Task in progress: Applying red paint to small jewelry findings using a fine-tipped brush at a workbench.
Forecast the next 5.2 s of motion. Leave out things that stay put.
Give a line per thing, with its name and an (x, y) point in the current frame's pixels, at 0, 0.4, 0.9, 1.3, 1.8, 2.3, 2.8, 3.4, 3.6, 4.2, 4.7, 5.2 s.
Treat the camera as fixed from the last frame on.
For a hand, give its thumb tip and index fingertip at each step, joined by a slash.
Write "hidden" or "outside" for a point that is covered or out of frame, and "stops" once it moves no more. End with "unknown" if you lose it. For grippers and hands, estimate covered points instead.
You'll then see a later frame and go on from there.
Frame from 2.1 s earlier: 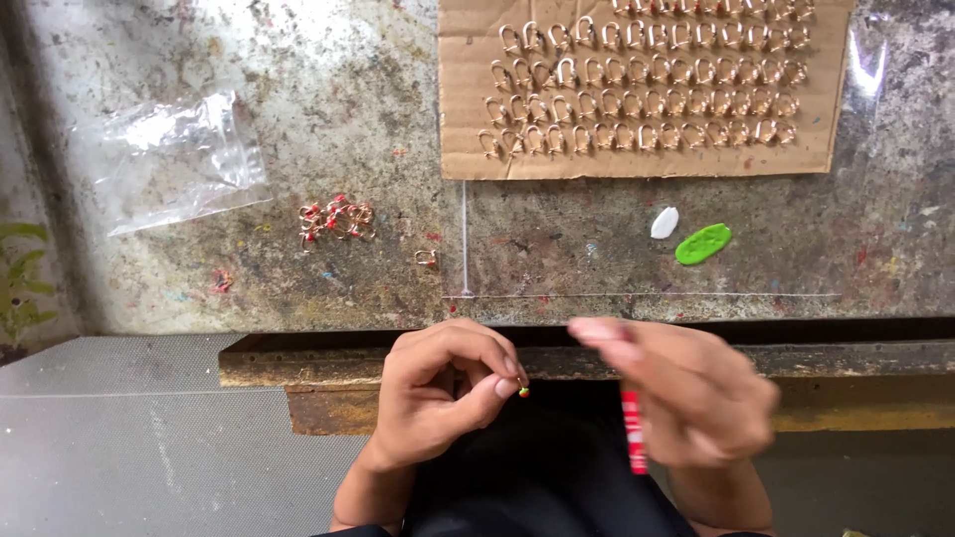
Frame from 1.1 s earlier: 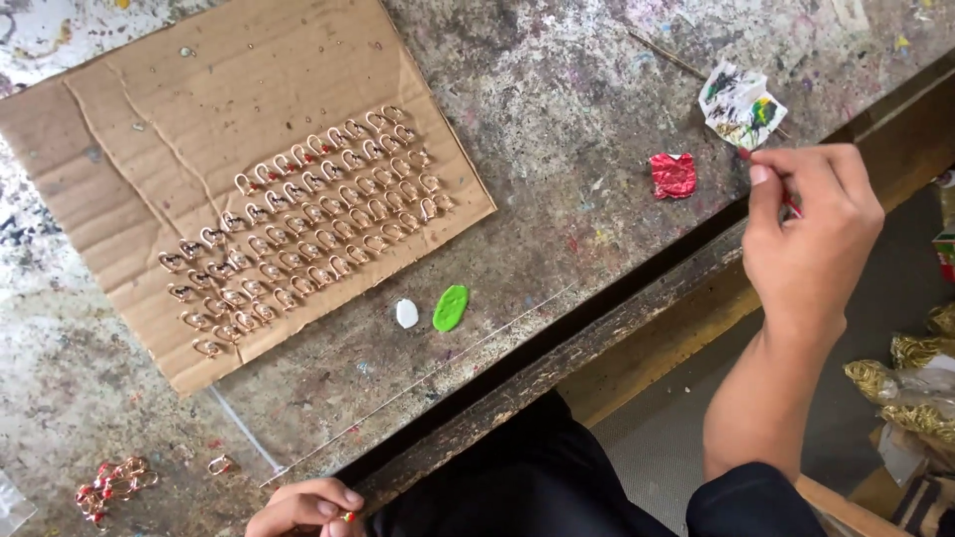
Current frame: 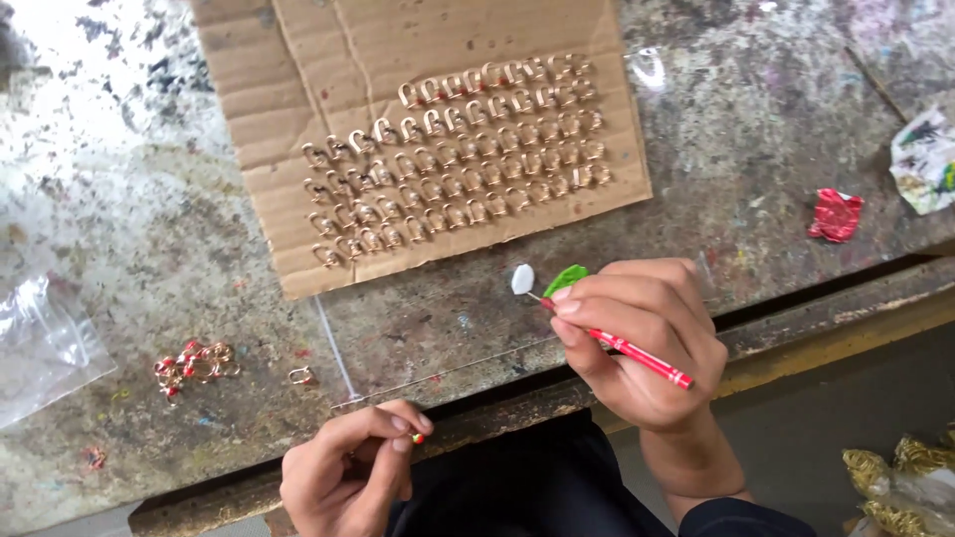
red fine-tipped paint tool: (619, 345) (603, 332) (659, 364) (508, 448) (501, 446) (502, 447) (502, 448) (601, 423) (607, 335) (641, 372) (495, 463) (494, 457)
gold clip finding with red bead: (416, 437) (417, 436) (413, 435) (407, 441) (405, 440) (404, 441) (404, 441) (411, 442) (420, 450) (421, 430) (408, 422) (405, 419)
left hand: (405, 428)/(402, 434) (405, 426)/(401, 428) (400, 428)/(399, 431) (391, 435)/(389, 432) (389, 436)/(391, 427) (389, 437)/(390, 428) (387, 439)/(389, 429) (397, 433)/(391, 433) (410, 441)/(400, 446) (422, 427)/(395, 446) (416, 421)/(385, 443) (414, 423)/(381, 437)
right hand: (561, 318)/(565, 306) (547, 310)/(555, 302) (590, 335)/(614, 330) (445, 448)/(458, 442) (441, 448)/(450, 443) (443, 449)/(450, 446) (444, 455)/(452, 449) (537, 385)/(563, 383) (546, 310)/(567, 308) (566, 344)/(598, 335) (440, 449)/(456, 438) (441, 443)/(451, 435)

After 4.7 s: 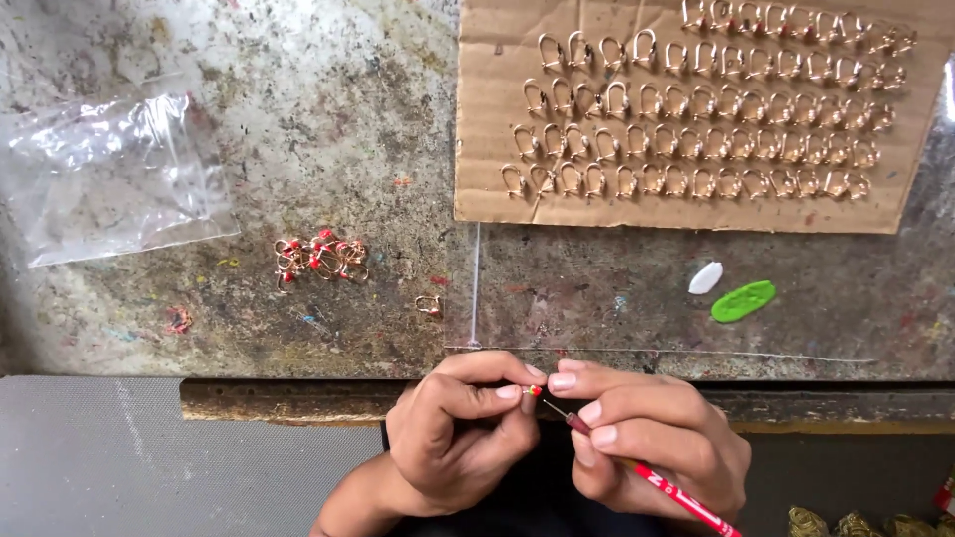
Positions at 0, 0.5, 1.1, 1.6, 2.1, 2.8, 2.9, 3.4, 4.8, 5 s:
red fine-tipped paint tool: (649, 474) (639, 464) (637, 462) (638, 460) (665, 473) (823, 369) (828, 376) (684, 485) (653, 464) (649, 463)
gold clip finding with red bead: (531, 389) (529, 386) (529, 386) (530, 387) (532, 390) (543, 424) (543, 422) (535, 424) (528, 406) (527, 404)
left hand: (536, 390)/(505, 405) (534, 392)/(503, 397) (534, 393)/(504, 400) (534, 396)/(503, 399) (535, 404)/(505, 396) (525, 409)/(528, 416) (526, 410)/(529, 414) (513, 413)/(519, 414) (504, 401)/(511, 397) (507, 397)/(512, 398)
right hand: (575, 434)/(603, 431) (565, 425)/(590, 423) (564, 426)/(590, 427) (563, 424)/(591, 423) (613, 457)/(627, 440) (747, 304)/(760, 312) (747, 307)/(761, 316) (598, 474)/(615, 459) (574, 448)/(594, 439) (570, 444)/(589, 435)

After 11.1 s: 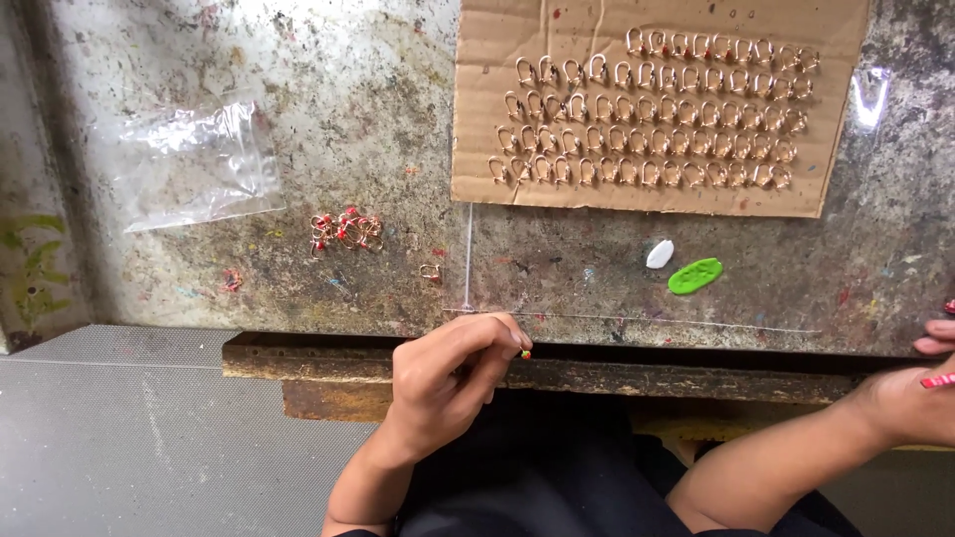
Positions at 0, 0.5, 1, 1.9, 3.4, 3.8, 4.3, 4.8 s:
red fine-tipped paint tool: hidden outside outside outside outside outside outside (944, 394)
gold clip finding with red bead: (524, 352) (537, 406) (571, 263) (631, 5) (620, 18) (625, 18) (629, 29) (629, 29)
left hand: (510, 343)/(514, 348) (523, 395)/(519, 399) outside/(604, 10) outside/(605, 22) (637, 13)/outside (633, 9)/(618, 2) outside (387, 401)/(412, 392)

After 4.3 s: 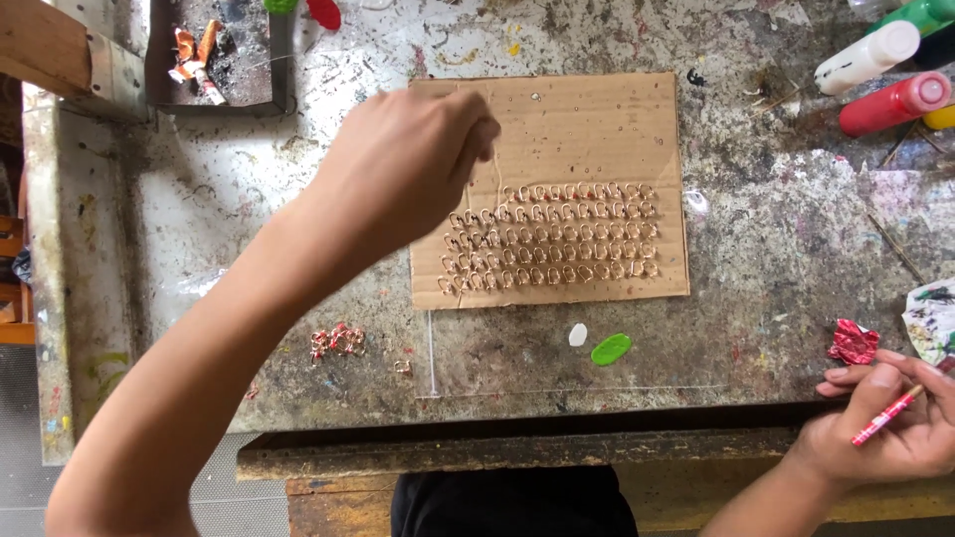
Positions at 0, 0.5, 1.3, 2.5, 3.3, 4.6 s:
red fine-tipped paint tool: (892, 412) (873, 438) hidden outside (706, 462) (658, 416)
gold clip finding with red bead: (403, 365) (403, 365) (403, 365) (443, 450) (482, 464) (490, 448)
left hand: (477, 124)/(466, 162) (360, 478)/(378, 468) (330, 457)/(346, 445) (452, 456)/(451, 462) (487, 460)/(482, 465) (486, 442)/(486, 446)
right hand: (895, 367)/(915, 366) (875, 376)/(841, 376) (875, 377)/(847, 370) outside (680, 429)/(673, 419) (632, 395)/(639, 395)

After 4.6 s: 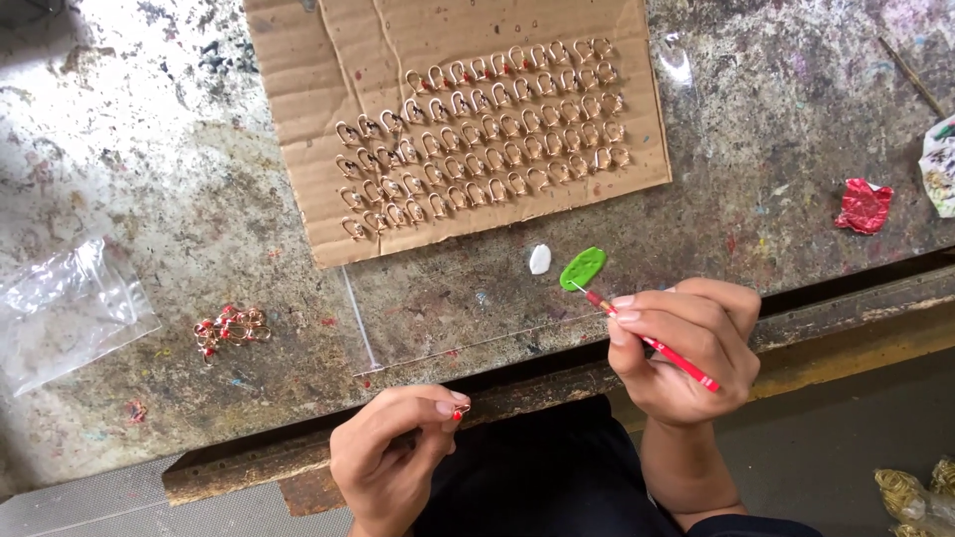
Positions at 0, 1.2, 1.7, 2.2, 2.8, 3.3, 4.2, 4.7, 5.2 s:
red fine-tipped paint tool: (651, 340) (553, 417) (543, 419) stops
left hand: (449, 409)/(449, 415) (432, 404)/(438, 403) (429, 402)/(438, 405) (428, 402)/(436, 407) (435, 404)/(438, 406) (439, 403)/(439, 408) (432, 407)/(440, 410) (438, 403)/(437, 409) (437, 399)/(434, 403)
right hand: (617, 321)/(625, 318) (495, 416)/(508, 407) (488, 423)/(500, 420) (487, 424)/(498, 422) (494, 427)/(499, 422) (495, 426)/(500, 422) (495, 426)/(500, 422) (496, 435)/(499, 422) (488, 417)/(498, 416)

